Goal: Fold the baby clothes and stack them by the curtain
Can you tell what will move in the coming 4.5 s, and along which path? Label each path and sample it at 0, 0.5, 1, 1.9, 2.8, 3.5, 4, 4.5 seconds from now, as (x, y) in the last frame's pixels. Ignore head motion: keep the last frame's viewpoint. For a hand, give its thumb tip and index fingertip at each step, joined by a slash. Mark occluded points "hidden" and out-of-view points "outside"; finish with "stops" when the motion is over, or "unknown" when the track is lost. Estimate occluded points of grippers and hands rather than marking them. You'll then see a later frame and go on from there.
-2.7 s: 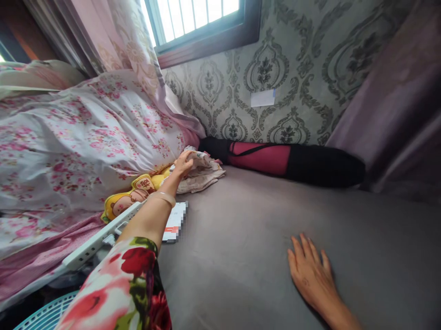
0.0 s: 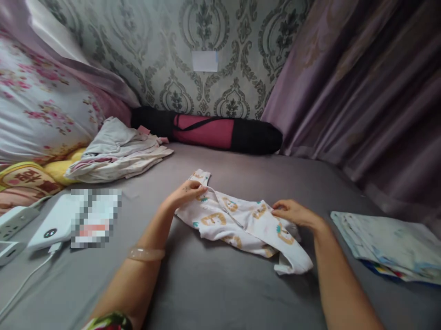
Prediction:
white lion-print baby shirt: (238, 223) (233, 222) (240, 220) (237, 223) (237, 222) (233, 182) (244, 193) (258, 199)
left hand: (209, 188)/(202, 195) (202, 195)/(198, 195) (206, 197)/(201, 199) (218, 198)/(213, 203) (213, 197)/(208, 200) (211, 122)/(208, 123) (208, 142)/(203, 142) (223, 144)/(219, 142)
right hand: (272, 212)/(271, 211) (256, 237)/(253, 227) (276, 208)/(273, 214) (252, 205)/(247, 199) (255, 204)/(255, 199) (300, 142)/(291, 140) (316, 173)/(302, 168) (329, 174)/(306, 168)

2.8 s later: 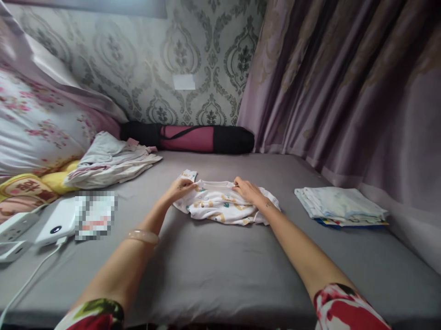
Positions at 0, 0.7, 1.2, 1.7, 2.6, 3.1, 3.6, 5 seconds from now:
white lion-print baby shirt: (220, 204) (209, 165) (215, 167) (223, 168) (221, 161) (220, 152) (219, 216) (219, 204)
left hand: (199, 185)/(195, 190) (188, 123)/(187, 125) (186, 133)/(184, 136) (196, 134)/(195, 135) (193, 114)/(194, 119) (189, 119)/(188, 121) (147, 145)/(146, 133) (200, 168)/(199, 170)
right hand: (234, 188)/(233, 184) (247, 132)/(243, 131) (251, 145)/(250, 147) (254, 144)/(250, 146) (254, 124)/(253, 128) (256, 124)/(256, 124) (283, 144)/(276, 137) (232, 171)/(233, 172)

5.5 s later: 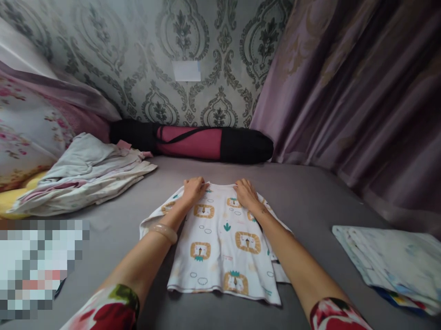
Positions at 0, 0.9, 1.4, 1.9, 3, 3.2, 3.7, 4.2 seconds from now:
white lion-print baby shirt: (224, 237) (234, 248) (233, 249) (227, 239) (242, 244) (238, 242) (233, 240) (229, 242)
left hand: (208, 184)/(205, 185) (239, 208)/(239, 207) (249, 215)/(248, 206) (250, 217)/(249, 207) (257, 203)/(258, 200) (260, 206)/(258, 198) (266, 213)/(259, 198) (258, 214)/(257, 197)
right hand: (236, 187)/(235, 187) (283, 241)/(289, 238) (305, 214)/(294, 208) (317, 220)/(313, 221) (321, 211)/(323, 199) (328, 209)/(323, 203) (326, 218)/(325, 208) (255, 204)/(255, 195)

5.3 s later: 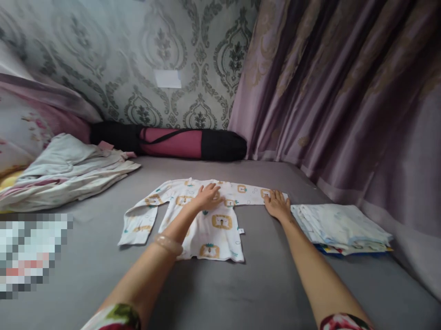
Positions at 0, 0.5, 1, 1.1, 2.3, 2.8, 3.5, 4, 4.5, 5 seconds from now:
white lion-print baby shirt: (204, 218) (197, 219) (194, 219) (194, 218) (197, 213) (199, 213) stops
left hand: (222, 197)/(219, 188) (159, 196)/(156, 190) (138, 219)/(133, 216) (136, 219)/(133, 217) (106, 199)/(94, 201) (98, 185)/(98, 187) (146, 186)/(149, 183) (143, 191)/(137, 186) (129, 188)/(127, 186) (160, 221)/(153, 233)
right hand: (267, 194)/(270, 190) (220, 193)/(223, 184) (212, 192)/(217, 184) (212, 192)/(217, 184) (174, 185)/(175, 181) (170, 186)/(173, 180) (169, 189)/(171, 181) (172, 189)/(171, 180) (179, 181)/(178, 176) (240, 216)/(240, 224)

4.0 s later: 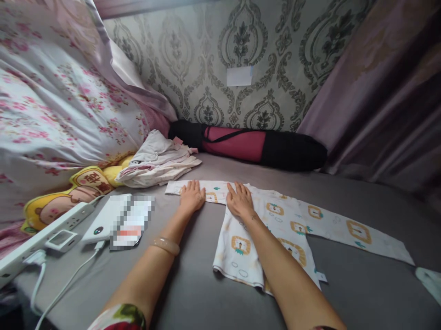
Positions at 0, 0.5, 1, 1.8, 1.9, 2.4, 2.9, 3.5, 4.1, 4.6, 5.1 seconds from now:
left hand: (203, 189)/(198, 182) (195, 185)/(193, 182) (222, 229)/(212, 238) (237, 240)/(225, 234) (233, 233)/(223, 227) (218, 238)/(220, 229) (220, 231)/(214, 235) (227, 202)/(222, 204) (222, 199)/(221, 197) (249, 225)/(252, 216) (244, 230)/(236, 211)
right hand: (229, 193)/(228, 183) (240, 188)/(238, 182) (321, 256)/(320, 268) (322, 289)/(321, 289) (322, 290)/(320, 275) (323, 302)/(308, 279) (328, 307)/(315, 292) (308, 231)/(312, 239) (316, 232)/(318, 233) (275, 237)/(271, 224) (285, 238)/(294, 224)

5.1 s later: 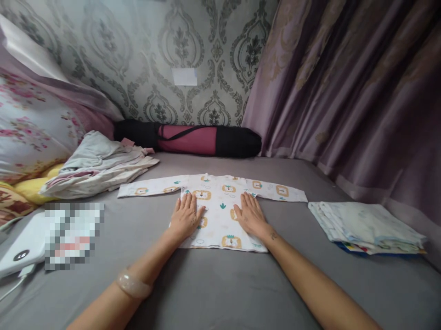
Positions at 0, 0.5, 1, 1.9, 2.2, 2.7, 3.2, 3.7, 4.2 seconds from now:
left hand: (204, 210)/(196, 197) (221, 235)/(217, 217) (221, 240)/(220, 220) (213, 231)/(203, 214) (214, 233)/(204, 215) (173, 207)/(172, 210) (177, 220)/(174, 223) (174, 227)/(172, 221) (179, 235)/(178, 212)
right hand: (235, 207)/(242, 195) (222, 196)/(225, 186) (225, 184)/(227, 177) (192, 183)/(193, 177) (192, 182)/(193, 176) (186, 195)/(184, 194) (181, 208)/(182, 195) (172, 241)/(175, 220) (226, 208)/(225, 197)

